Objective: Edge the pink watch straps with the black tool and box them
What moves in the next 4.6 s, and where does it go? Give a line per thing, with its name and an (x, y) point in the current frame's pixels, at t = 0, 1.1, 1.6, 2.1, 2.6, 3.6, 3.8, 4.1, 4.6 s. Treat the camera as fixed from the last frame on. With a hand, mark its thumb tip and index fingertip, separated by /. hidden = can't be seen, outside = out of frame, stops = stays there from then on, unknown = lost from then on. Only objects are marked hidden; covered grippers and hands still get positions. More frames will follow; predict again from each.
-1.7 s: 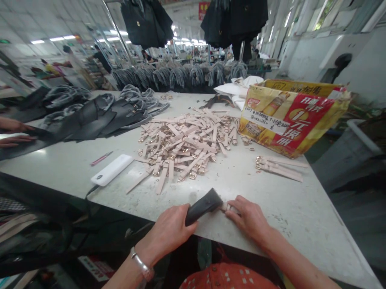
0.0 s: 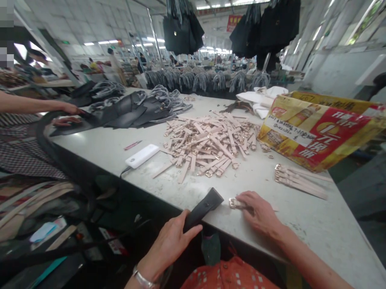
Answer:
black handheld trimmer tool: (203, 209) (224, 210) (221, 209) (223, 212) (238, 212) (231, 205) (233, 212) (239, 204) (236, 208)
pink buckled watch strap: (247, 206) (252, 209) (250, 212) (250, 214) (257, 215) (258, 213) stops
left hand: (198, 226)/(191, 215) (219, 222)/(211, 220) (216, 221)/(209, 221) (217, 223)/(209, 222) (231, 222)/(223, 220) (226, 219)/(217, 216) (228, 224)/(219, 220) (233, 215)/(225, 213) (230, 220)/(222, 216)
right hand: (247, 210)/(236, 201) (251, 211)/(248, 209) (242, 213)/(238, 210) (251, 217)/(248, 212) (257, 221)/(251, 215) (261, 218)/(250, 208) (261, 219)/(251, 210) (259, 216)/(251, 206) (257, 213)/(252, 208)

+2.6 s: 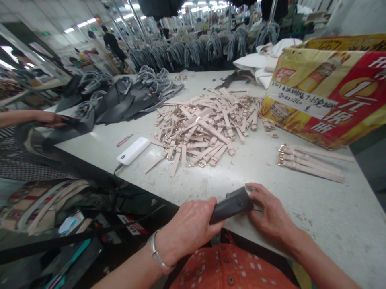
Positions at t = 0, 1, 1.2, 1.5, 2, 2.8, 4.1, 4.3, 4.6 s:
black handheld trimmer tool: (230, 206) (223, 199) (224, 207) (232, 197) (228, 201) (206, 204) (210, 210) stops
pink buckled watch strap: (254, 206) (255, 203) (255, 204) (256, 202) (256, 201) (244, 204) (250, 207) stops
left hand: (221, 220)/(213, 215) (216, 215)/(208, 211) (218, 221)/(210, 216) (224, 211)/(217, 207) (221, 216)/(213, 211) (200, 221)/(192, 218) (199, 225)/(195, 221) (201, 224)/(197, 221) (203, 223)/(198, 221)
right hand: (254, 212)/(247, 206) (258, 209)/(247, 198) (258, 210)/(248, 201) (256, 206)/(247, 197) (254, 203)/(248, 198) (254, 209)/(246, 209) (244, 202)/(243, 207) (245, 201)/(245, 206) (248, 197)/(248, 201)

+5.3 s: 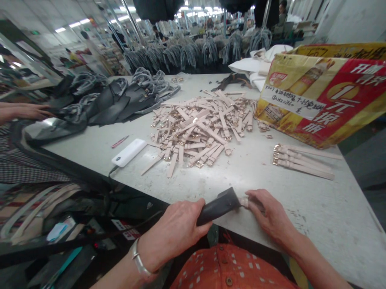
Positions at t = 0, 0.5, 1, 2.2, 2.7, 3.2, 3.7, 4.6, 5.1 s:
black handheld trimmer tool: (218, 207) (214, 189) (228, 191) (188, 199) (190, 201) (198, 202) (197, 197) (200, 196) (209, 197)
pink buckled watch strap: hidden hidden hidden (224, 151) (229, 192) (228, 191) (230, 189) (243, 190) (225, 165)
pink buckled watch strap: hidden hidden hidden (220, 175) (220, 175) (220, 175) (220, 175) (220, 175) (235, 188)
left hand: (208, 220)/(202, 217) (209, 206)/(201, 203) (219, 206)/(212, 203) (183, 215)/(179, 212) (185, 218)/(180, 214) (192, 218)/(188, 217) (191, 211)/(187, 212) (195, 208)/(190, 208) (200, 210)/(195, 209)
right hand: (252, 205)/(246, 195) (257, 210)/(250, 185) (252, 208)/(248, 185) (229, 153)/(222, 156) (225, 195)/(220, 191) (227, 194)/(224, 193) (230, 194)/(223, 190) (263, 198)/(259, 194) (248, 193)/(243, 191)

